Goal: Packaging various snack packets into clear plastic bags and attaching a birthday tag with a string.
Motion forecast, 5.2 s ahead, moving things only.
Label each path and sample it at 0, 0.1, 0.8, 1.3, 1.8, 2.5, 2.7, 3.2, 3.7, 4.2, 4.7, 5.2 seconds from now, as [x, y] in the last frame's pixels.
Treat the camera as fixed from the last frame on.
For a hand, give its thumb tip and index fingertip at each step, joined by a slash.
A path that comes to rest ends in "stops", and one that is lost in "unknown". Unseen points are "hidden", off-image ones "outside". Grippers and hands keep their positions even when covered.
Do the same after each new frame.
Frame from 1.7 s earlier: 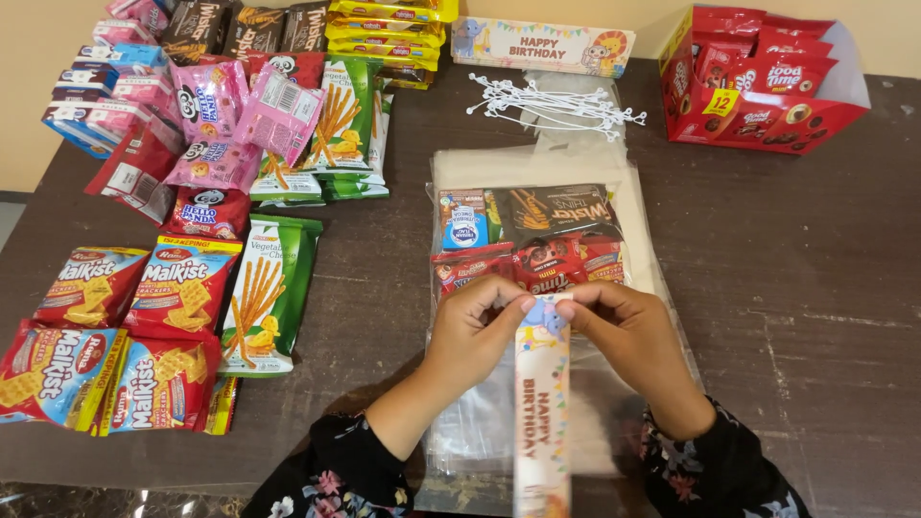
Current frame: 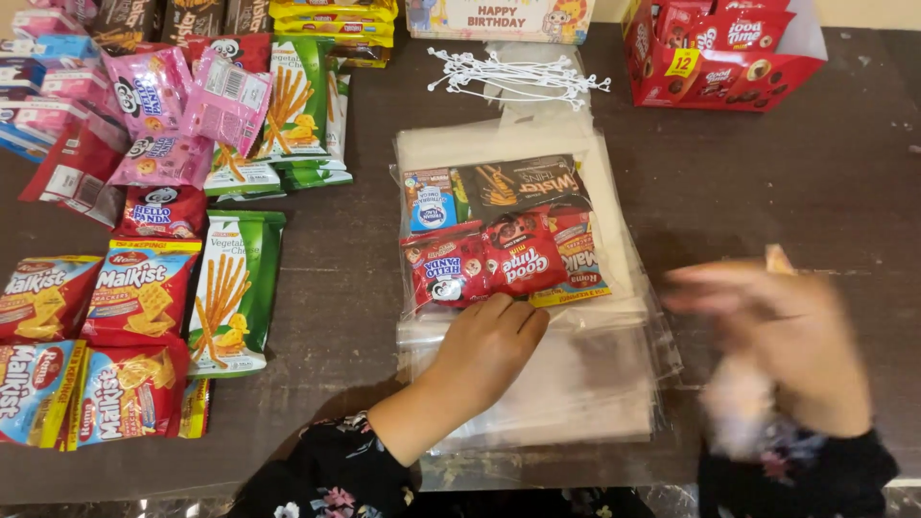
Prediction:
Happy Birthday paper tag: [748, 367] [758, 341] [758, 341] [758, 341] [758, 341] [758, 341] [758, 341] [736, 336] [724, 343] [762, 336] [753, 313] [666, 305]
left hand: [520, 318]/[533, 321] [522, 318]/[533, 320] [508, 325]/[535, 317] [498, 323]/[517, 324] [500, 314]/[522, 311] [520, 311]/[527, 314] [513, 316]/[522, 321] [503, 316]/[515, 328] [500, 320]/[519, 324] [505, 321]/[528, 323] [504, 322]/[526, 326] [503, 319]/[522, 330]
right hand: [735, 295]/[694, 307] [627, 337]/[617, 295] [629, 305]/[621, 302] [647, 292]/[628, 301] [645, 306]/[645, 281] [628, 308]/[623, 298] [631, 307]/[631, 294] [689, 292]/[676, 283] [701, 356]/[692, 305] [745, 333]/[724, 341] [747, 314]/[696, 321] [655, 314]/[649, 314]

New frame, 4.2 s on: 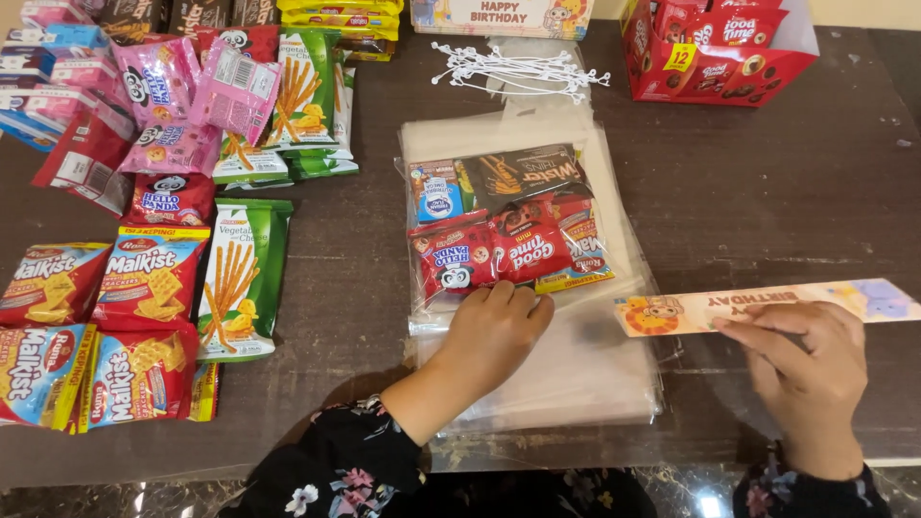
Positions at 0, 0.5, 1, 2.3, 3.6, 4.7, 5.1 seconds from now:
Happy Birthday paper tag: [763, 307] [754, 282] [671, 276] [630, 287] [575, 317] [527, 312] [527, 312]
left hand: [511, 308]/[533, 309] [509, 309]/[531, 312] [509, 306]/[527, 316] [507, 322]/[531, 291] [416, 338]/[425, 324] [416, 335]/[410, 324] [418, 333]/[419, 338]
right hand: [743, 317]/[723, 324] [745, 298]/[697, 305] [657, 299]/[651, 299] [581, 301]/[573, 301] [522, 317]/[508, 308] [463, 320]/[454, 316] [450, 326]/[443, 321]

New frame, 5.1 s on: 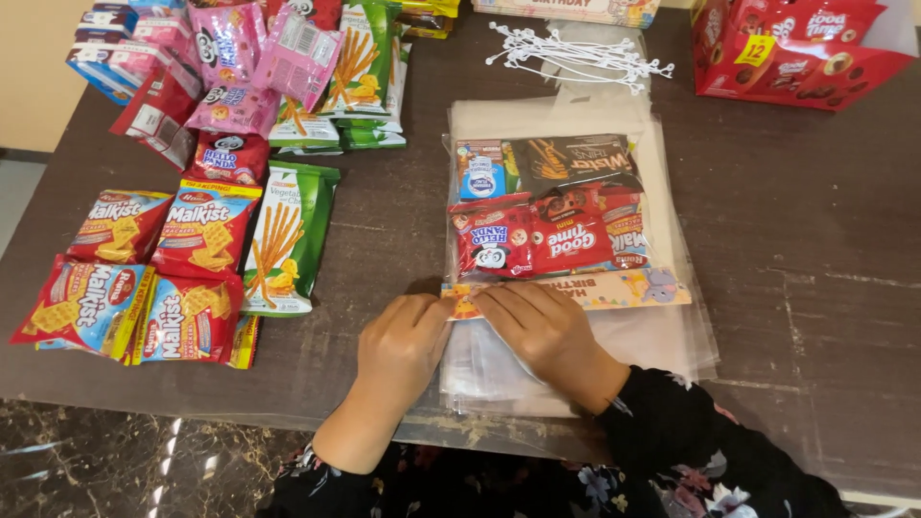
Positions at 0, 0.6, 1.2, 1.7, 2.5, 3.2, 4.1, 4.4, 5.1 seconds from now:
white string tie: hidden hidden hidden hidden hidden [555, 85] [555, 83] [553, 80] [579, 30]
clear plastic bag filled with snacks: [548, 219] [552, 218] [550, 219] [550, 215] [550, 214] [526, 216] [530, 216] [534, 216] [539, 215]
left hand: [449, 310]/[449, 315] [451, 310]/[451, 314] [569, 293]/[568, 288] [570, 286]/[568, 284] [553, 283]/[560, 293] [558, 296]/[560, 314] stops
right hand: [483, 305]/[476, 300] [648, 288]/[633, 283] [659, 284]/[640, 286] [683, 282]/[681, 285] [713, 223]/[704, 209] [569, 87]/[555, 97] [534, 78]/[516, 76] [525, 86]/[520, 77] [577, 25]/outside

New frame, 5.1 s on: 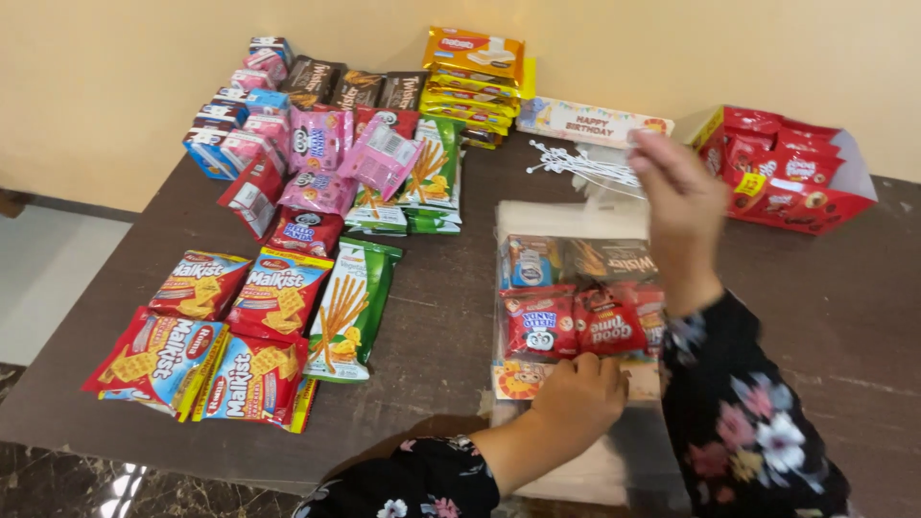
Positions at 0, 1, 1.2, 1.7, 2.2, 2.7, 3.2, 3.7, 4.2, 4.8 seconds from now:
white string tie: [635, 165] [628, 416] [634, 431] [606, 428] [586, 442] [585, 447] [587, 442] [591, 438] [589, 443] [598, 470]
left hand: [601, 374]/[601, 394] [599, 377]/[599, 380] [597, 378]/[600, 380] [599, 372]/[607, 371] [605, 374]/[602, 380] [606, 376]/[602, 383] stops
right hand: [633, 162]/[639, 138] [686, 414]/[692, 411] [689, 408]/[691, 409] [668, 398]/[667, 409] [651, 397]/[648, 395] [649, 388]/[650, 388] [655, 398]/[649, 396] [647, 397]/[646, 395] [640, 395]/[646, 397] [643, 406]/[645, 413]

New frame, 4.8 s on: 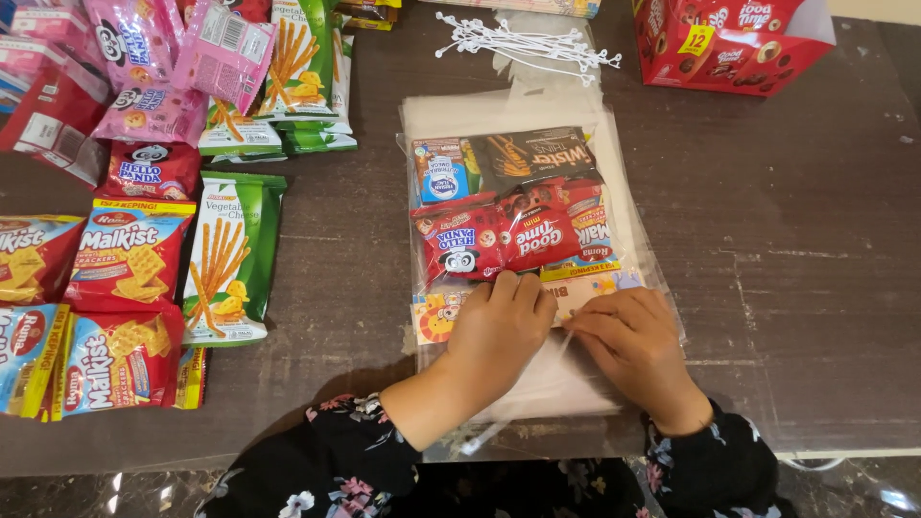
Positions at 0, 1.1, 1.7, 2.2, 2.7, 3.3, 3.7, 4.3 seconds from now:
Happy Birthday paper tag: [532, 307] [533, 328] [670, 423] [769, 172] [700, 196] [713, 211] [663, 249] [666, 267]
white string tie: [527, 393] [743, 393] [796, 383] [762, 296] [775, 302] [789, 309] [760, 329] hidden
clear plastic bag filled with snacks: [511, 214] [521, 221] [572, 180] stops
left hand: [531, 303]/[531, 306] [550, 333]/[549, 311] [634, 430]/[622, 426] [689, 212]/[641, 196] [652, 198]/[647, 184] [668, 202]/[676, 197] [671, 188]/[663, 199] [695, 197]/[666, 231]
right hand: [572, 320]/[574, 328] [693, 314]/[691, 301] [764, 303]/[765, 276] [862, 223]/[839, 152] [714, 193]/[694, 200] [768, 171]/[753, 190] [710, 206]/[695, 208] [714, 223]/[704, 219]

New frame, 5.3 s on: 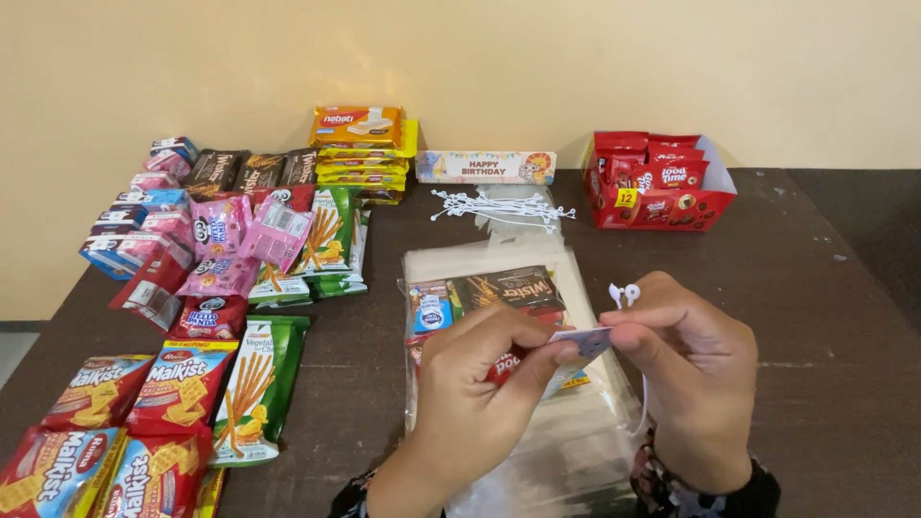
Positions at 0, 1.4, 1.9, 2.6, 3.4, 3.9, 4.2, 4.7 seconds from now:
Happy Birthday paper tag: [573, 350] [580, 317] [581, 294] [592, 246] [614, 203] [616, 179] [580, 160] [579, 135]
white string tie: [643, 386] [637, 387] [634, 399] [624, 392] [629, 392] [626, 397] [623, 411] [620, 406]
left hand: [567, 344]/[557, 359] [552, 336]/[543, 339] [545, 324]/[540, 318] [549, 332]/[539, 325] [559, 339]/[535, 355] [558, 343]/[517, 359] [546, 325]/[501, 356] [547, 329]/[526, 347]
right hand: [619, 327]/[607, 320] [608, 306]/[618, 313] [581, 315]/[591, 338] [582, 315]/[586, 335] [585, 307]/[591, 325] [578, 309]/[583, 328] [568, 317]/[566, 328] [565, 321]/[563, 325]

